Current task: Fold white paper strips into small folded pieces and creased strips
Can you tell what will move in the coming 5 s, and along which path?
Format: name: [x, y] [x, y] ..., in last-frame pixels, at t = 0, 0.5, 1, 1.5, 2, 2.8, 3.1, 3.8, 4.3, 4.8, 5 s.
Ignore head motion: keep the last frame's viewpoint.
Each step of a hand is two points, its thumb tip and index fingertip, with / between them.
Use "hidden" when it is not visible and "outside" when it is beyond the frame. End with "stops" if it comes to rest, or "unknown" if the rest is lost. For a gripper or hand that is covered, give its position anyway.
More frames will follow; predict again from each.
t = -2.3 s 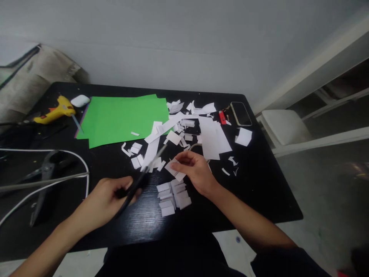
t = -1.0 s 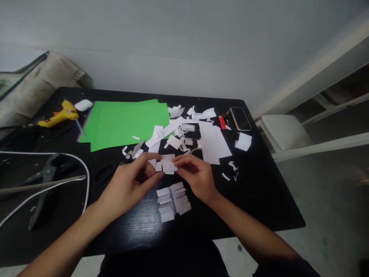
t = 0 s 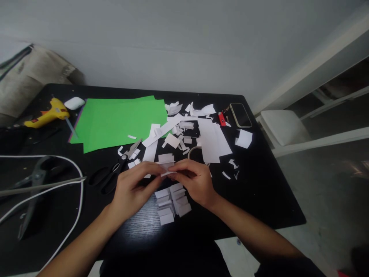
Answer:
left hand: [162, 176]/[164, 175] [164, 171]/[160, 175] [166, 168]/[155, 170] [167, 169]/[157, 167] [170, 170]/[158, 167] [167, 168]/[158, 167] [167, 170]/[160, 166] [162, 169]/[165, 169] [166, 170]/[157, 164] [166, 170]/[165, 168] [163, 170]/[164, 160]
right hand: [168, 175]/[168, 171] [167, 173]/[176, 170] [168, 169]/[176, 164] [168, 169]/[176, 163] [168, 169]/[175, 162] [168, 168]/[176, 160] [169, 168]/[172, 161] [173, 167]/[170, 167] [166, 172]/[174, 163] [171, 169]/[171, 168] [172, 168]/[171, 165]

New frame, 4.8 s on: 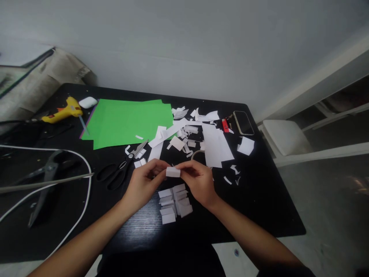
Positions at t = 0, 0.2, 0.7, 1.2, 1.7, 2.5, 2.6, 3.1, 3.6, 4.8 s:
creased white paper strip: [173, 172] [174, 170] [170, 171] [173, 171] [171, 169] [172, 171] [172, 171] [182, 161] [180, 160] [175, 167]
small folded white paper piece: [140, 163] [140, 163] [140, 163] [140, 163] [140, 163] [140, 163] [140, 163] [140, 164] [128, 159] [169, 170]
left hand: [171, 170]/[170, 169] [168, 170]/[169, 161] [168, 171]/[170, 169] [168, 171]/[172, 170] [170, 170]/[169, 168] [170, 170]/[169, 172] [171, 171]/[170, 173] [141, 166]/[140, 159] [136, 163]/[129, 155] [171, 171]/[170, 162]
right hand: [176, 170]/[175, 169] [177, 169]/[176, 166] [171, 175]/[171, 168] [176, 168]/[174, 167] [172, 171]/[173, 168] [172, 170]/[173, 171] [171, 169]/[172, 171] [183, 155]/[179, 154] [179, 158]/[180, 154] [174, 171]/[176, 164]

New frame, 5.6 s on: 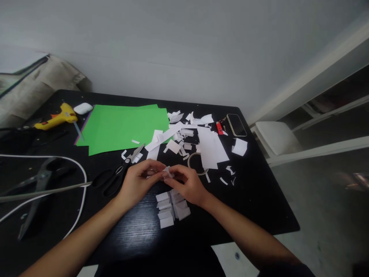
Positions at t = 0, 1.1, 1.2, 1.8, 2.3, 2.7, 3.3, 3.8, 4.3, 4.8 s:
creased white paper strip: [169, 172] [170, 173] [170, 173] [173, 166] [169, 170] [169, 170] [172, 168] [171, 169] stops
left hand: [166, 172]/[164, 168] [167, 171]/[166, 172] [167, 171]/[167, 173] [165, 168]/[165, 167] [167, 170]/[165, 176] [167, 171]/[166, 170] [171, 180]/[170, 173] [164, 172]/[165, 168] [167, 179]/[168, 172] [164, 170]/[167, 169]
right hand: [164, 180]/[164, 174] [166, 173]/[168, 177] [166, 173]/[168, 177] [171, 167]/[176, 162] [168, 175]/[174, 171] [167, 179]/[174, 171] [168, 176]/[176, 172] [167, 177]/[173, 166] [167, 179]/[169, 170] [169, 176]/[170, 165]

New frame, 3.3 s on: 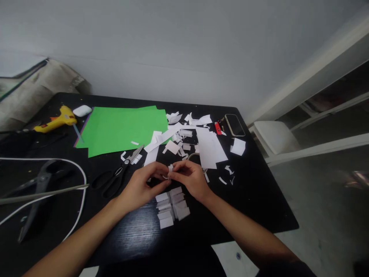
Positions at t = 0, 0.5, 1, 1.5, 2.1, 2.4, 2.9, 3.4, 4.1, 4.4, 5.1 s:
creased white paper strip: [171, 168] [170, 170] [169, 173] [169, 171] [171, 172] [170, 172] [170, 172] [170, 174] [171, 171] [170, 171] [175, 161]
left hand: [170, 181]/[169, 174] [163, 173]/[164, 169] [166, 179]/[167, 172] [163, 171]/[166, 170] [166, 172]/[164, 175] [167, 172]/[164, 176] [167, 173]/[163, 176] [166, 172]/[163, 178] [164, 172]/[162, 171] [163, 173]/[163, 170] [162, 172]/[165, 165]
right hand: [168, 176]/[175, 172] [167, 178]/[172, 167] [167, 179]/[168, 171] [169, 176]/[169, 166] [169, 175]/[171, 169] [169, 175]/[170, 169] [169, 175]/[170, 169] [166, 178]/[169, 172] [170, 173]/[171, 167] [167, 175]/[170, 170] [176, 164]/[178, 159]

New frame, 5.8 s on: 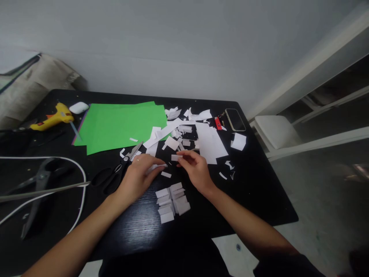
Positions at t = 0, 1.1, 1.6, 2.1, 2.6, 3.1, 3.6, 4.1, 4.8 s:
creased white paper strip: [176, 158] [169, 169] [167, 167] [167, 168] [166, 168] [167, 170] [166, 168] stops
right hand: [177, 158]/[177, 154] [168, 173]/[170, 166] [170, 167]/[171, 160] [167, 175]/[170, 163] [168, 176]/[173, 163] [167, 172]/[168, 170] [167, 171]/[167, 167] [167, 169]/[167, 166] [170, 167]/[168, 167]

